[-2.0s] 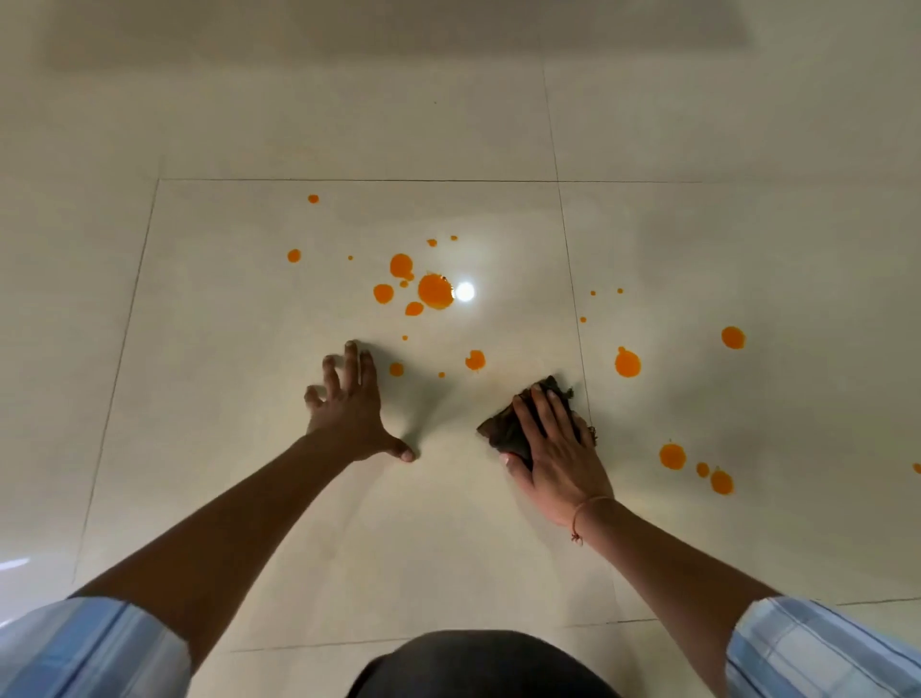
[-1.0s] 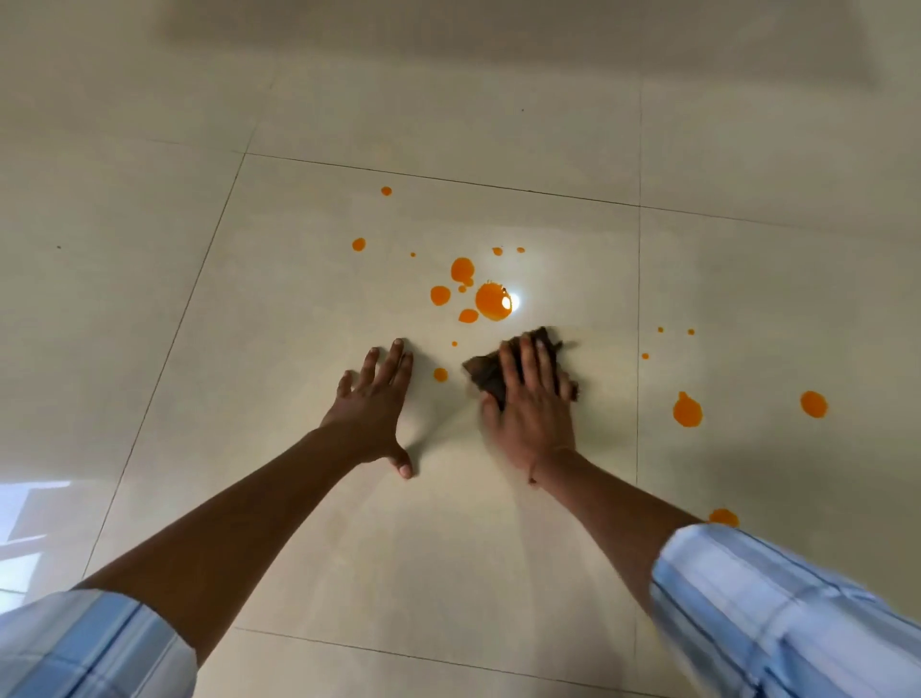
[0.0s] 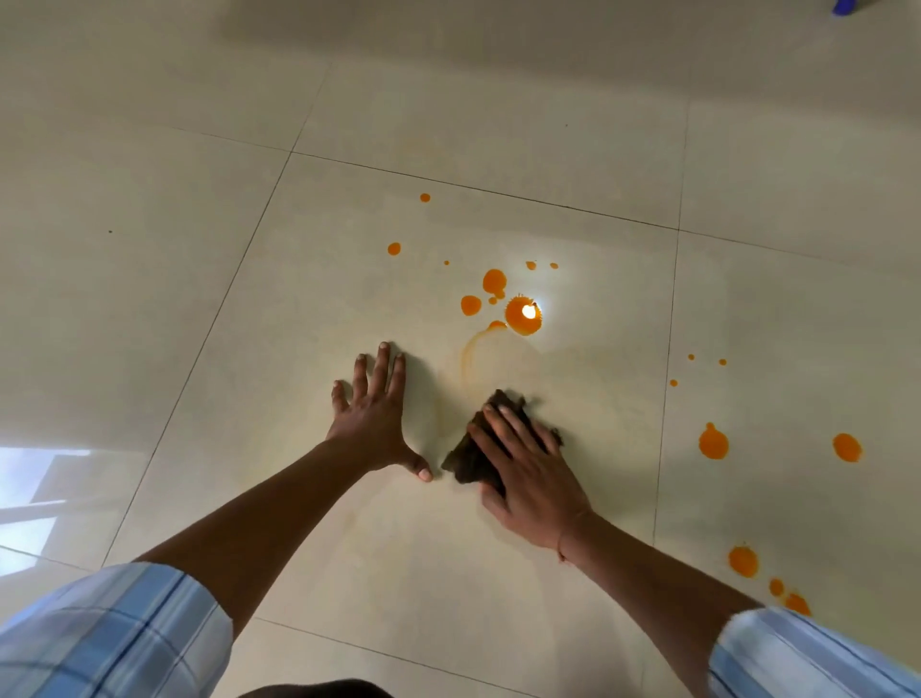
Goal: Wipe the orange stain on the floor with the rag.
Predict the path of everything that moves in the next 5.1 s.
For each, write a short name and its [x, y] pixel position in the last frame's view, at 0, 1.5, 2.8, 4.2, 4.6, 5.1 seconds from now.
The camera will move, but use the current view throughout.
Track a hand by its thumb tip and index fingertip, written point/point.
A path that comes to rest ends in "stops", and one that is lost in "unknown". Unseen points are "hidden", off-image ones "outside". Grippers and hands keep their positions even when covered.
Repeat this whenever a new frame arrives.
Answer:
dark brown checked rag: [497, 442] [436, 319] [561, 367] [389, 279] [427, 343] [586, 325]
left hand: [433, 481]/[393, 353] [408, 427]/[386, 302] [400, 421]/[444, 306] [341, 303]/[331, 271] [340, 302]/[330, 270] [473, 338]/[458, 294]
right hand: [482, 486]/[475, 427] [429, 348]/[418, 310] [539, 393]/[549, 347] [372, 303]/[378, 267] [414, 378]/[409, 332] [564, 345]/[579, 305]

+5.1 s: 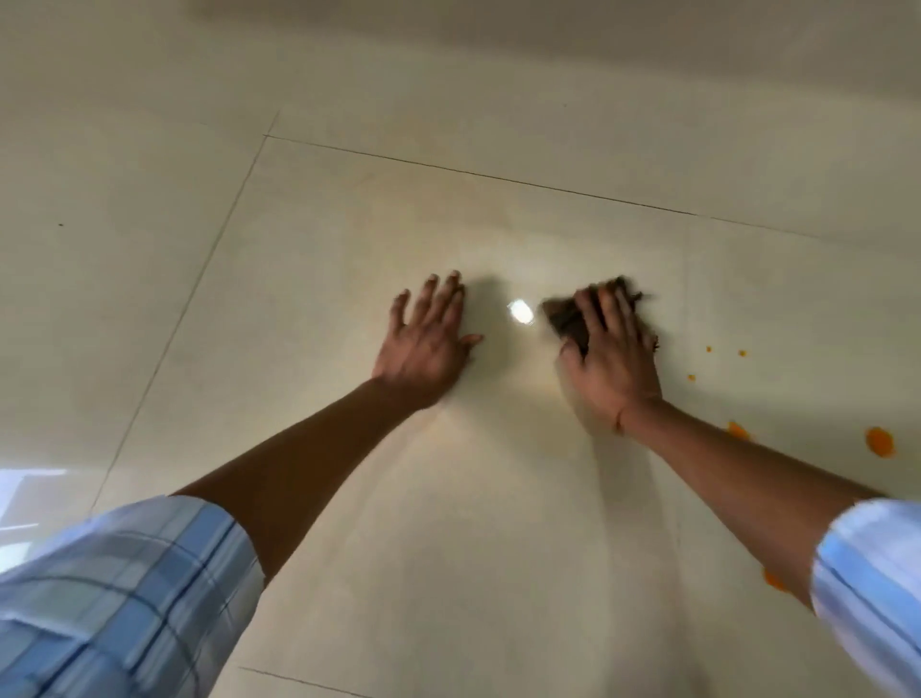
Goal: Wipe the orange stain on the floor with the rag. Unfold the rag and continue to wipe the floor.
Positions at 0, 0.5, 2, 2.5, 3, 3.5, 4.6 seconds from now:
dark brown checked rag: [596, 317] [620, 372] hidden hidden hidden hidden hidden
left hand: [473, 333]/[455, 285] [539, 368]/[515, 310] unknown
right hand: [572, 338]/[586, 296] [601, 400]/[602, 348] unknown

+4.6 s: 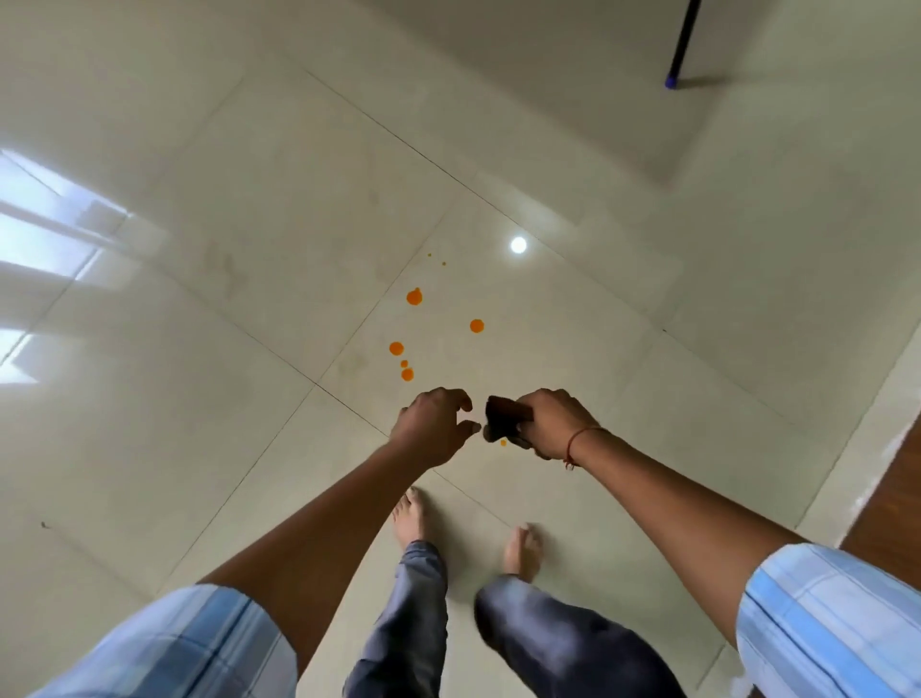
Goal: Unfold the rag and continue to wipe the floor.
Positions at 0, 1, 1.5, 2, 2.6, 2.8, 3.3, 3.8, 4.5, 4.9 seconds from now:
dark brown checked rag: [507, 420] [491, 288] [487, 328] [501, 341] [486, 420] [473, 410] [475, 410] [456, 358] [412, 383] [401, 393]
left hand: [476, 418]/[468, 401] [447, 338]/[441, 318] [446, 344]/[440, 322] [444, 347]/[440, 324] [433, 425]/[424, 402] [433, 429]/[424, 406] [428, 423]/[415, 405] [381, 388]/[362, 375] [351, 395]/[338, 375] [323, 407]/[302, 393]
right hand: [521, 429]/[522, 434] [484, 289]/[480, 276] [468, 341]/[464, 317] [479, 347]/[482, 319] [484, 447]/[463, 425] [464, 434]/[450, 406] [467, 433]/[454, 405] [438, 376]/[434, 344] [402, 405]/[390, 377] [392, 417]/[376, 387]

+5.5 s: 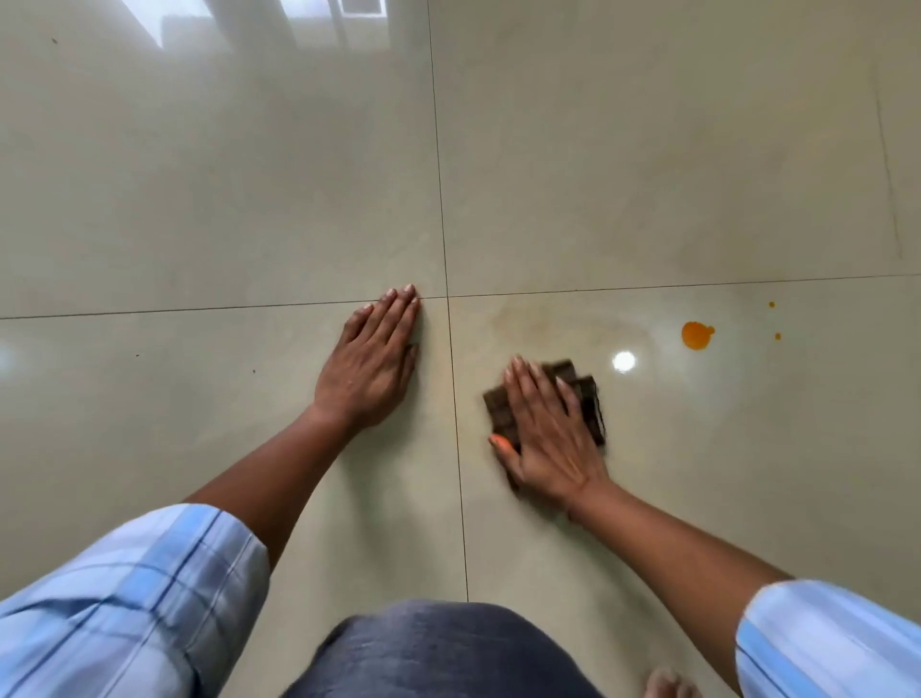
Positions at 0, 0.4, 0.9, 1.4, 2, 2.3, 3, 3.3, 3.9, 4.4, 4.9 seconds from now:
dark brown checked rag: [544, 413] [537, 406] [622, 348] [692, 423] [769, 379] [691, 440] [669, 424] [703, 307] [650, 375] [597, 304] [495, 318]
left hand: [411, 343]/[408, 298] [411, 344]/[409, 298] [518, 345]/[521, 300] [629, 290]/[636, 246] [627, 284]/[636, 240] [631, 283]/[637, 239] [632, 283]/[638, 238] [634, 296]/[646, 256] [479, 279]/[479, 235] [457, 279]/[471, 237] [403, 304]/[399, 260]
right hand: [494, 427]/[513, 364] [495, 427]/[511, 363] [574, 346]/[604, 299] [648, 406]/[690, 371] [731, 358]/[767, 331] [642, 443]/[672, 392] [620, 421]/[655, 375] [670, 295]/[705, 268] [600, 389]/[623, 332] [546, 305]/[575, 255] [449, 334]/[476, 278]

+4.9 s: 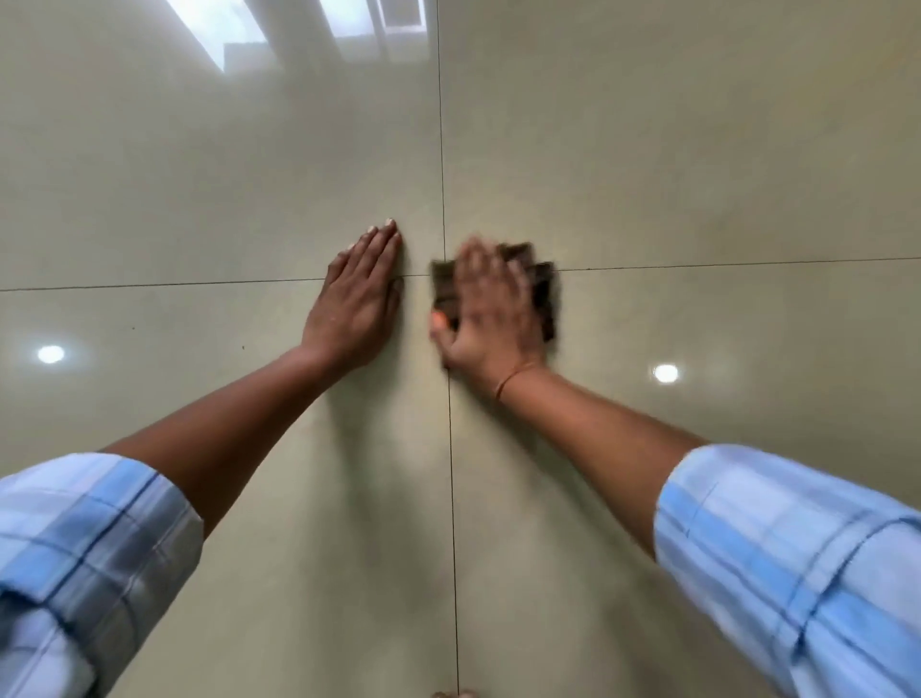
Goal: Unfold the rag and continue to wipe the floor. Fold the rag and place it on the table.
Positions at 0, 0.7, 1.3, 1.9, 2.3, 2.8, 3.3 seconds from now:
dark brown checked rag: [494, 298] [735, 267] [640, 334] hidden hidden hidden hidden
left hand: [395, 281]/[393, 235] [592, 287]/[586, 237] [584, 273]/[583, 232] unknown
right hand: [441, 313]/[474, 255] [684, 247]/[731, 208] [640, 294]/[628, 312] unknown

